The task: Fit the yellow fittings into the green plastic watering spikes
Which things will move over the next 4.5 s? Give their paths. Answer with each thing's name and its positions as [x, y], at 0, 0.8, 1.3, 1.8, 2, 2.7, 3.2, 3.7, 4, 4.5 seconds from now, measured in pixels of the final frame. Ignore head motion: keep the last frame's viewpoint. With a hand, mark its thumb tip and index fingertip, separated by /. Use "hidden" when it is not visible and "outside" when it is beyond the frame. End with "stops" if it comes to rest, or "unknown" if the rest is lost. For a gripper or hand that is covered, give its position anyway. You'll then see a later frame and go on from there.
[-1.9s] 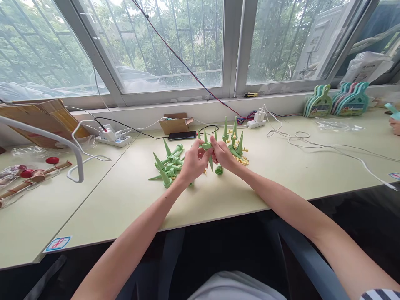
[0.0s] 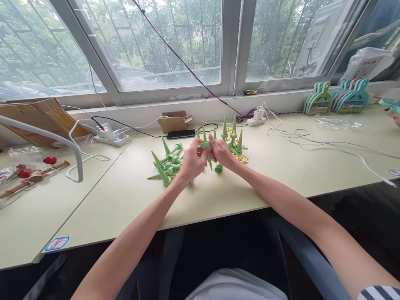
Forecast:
green plastic watering spike: [208, 152] [208, 152] [208, 152] [209, 152] [210, 149] [205, 148] [203, 144] [206, 144] [202, 143] [200, 146]
left hand: [214, 148]/[207, 146] [215, 149]/[207, 148] [216, 149]/[207, 148] [213, 150]/[208, 147] [212, 153]/[209, 149] [212, 145]/[204, 145] [210, 145]/[204, 142] [207, 149]/[207, 144] [205, 147]/[204, 141] [197, 142]/[203, 148]
right hand: [209, 134]/[213, 156] [208, 134]/[214, 157] [208, 134]/[213, 157] [211, 132]/[215, 156] [214, 131]/[216, 155] [209, 131]/[211, 148] [208, 130]/[212, 147] [207, 131]/[215, 147] [208, 131]/[211, 147] [205, 136]/[210, 149]

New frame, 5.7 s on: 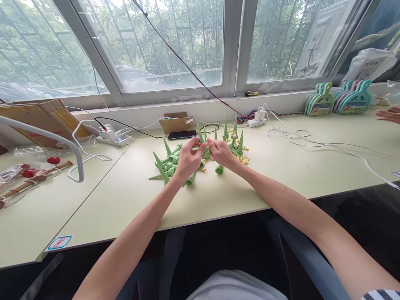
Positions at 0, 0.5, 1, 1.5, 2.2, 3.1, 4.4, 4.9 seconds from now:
green plastic watering spike: [201, 140] [204, 140] [204, 141] [203, 141] [203, 143] [203, 145] [203, 147] [204, 150]
left hand: [209, 145]/[204, 148] [209, 147]/[209, 146] [209, 148]/[209, 146] [210, 149]/[208, 147] [210, 148]/[206, 150] [208, 149]/[206, 151] [208, 149]/[205, 154] [207, 153]/[203, 158]
right hand: [206, 137]/[213, 153] [205, 138]/[213, 153] [205, 139]/[212, 153] [205, 141]/[212, 154] [205, 144]/[211, 155] [206, 146]/[211, 156] [206, 149]/[211, 158] [206, 153]/[211, 160]

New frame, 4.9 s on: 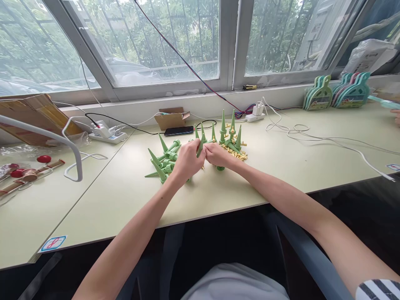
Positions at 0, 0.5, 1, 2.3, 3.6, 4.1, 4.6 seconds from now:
green plastic watering spike: [201, 147] [201, 144] [202, 143] [197, 140] [200, 142] stops
left hand: [204, 149]/[199, 154] [205, 147]/[201, 150] [205, 146]/[204, 149] [206, 140]/[201, 143] [207, 143]/[201, 147] [207, 144]/[199, 150] [207, 145]/[201, 151]
right hand: [203, 149]/[208, 156] [204, 148]/[208, 156] [203, 144]/[212, 152] [203, 134]/[207, 148] [201, 135]/[209, 150] stops

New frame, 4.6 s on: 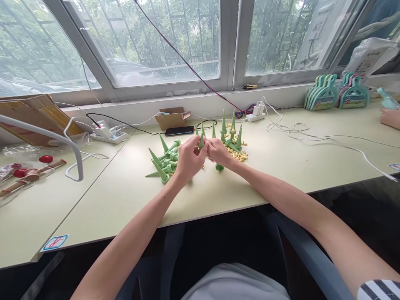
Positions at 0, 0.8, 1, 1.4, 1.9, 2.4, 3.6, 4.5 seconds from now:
right hand: [200, 137]/[210, 151] [200, 137]/[211, 151] [200, 137]/[210, 150] [200, 139]/[210, 151] [199, 140]/[210, 152] [203, 143]/[209, 153] [204, 146]/[208, 155] [204, 147]/[209, 156]

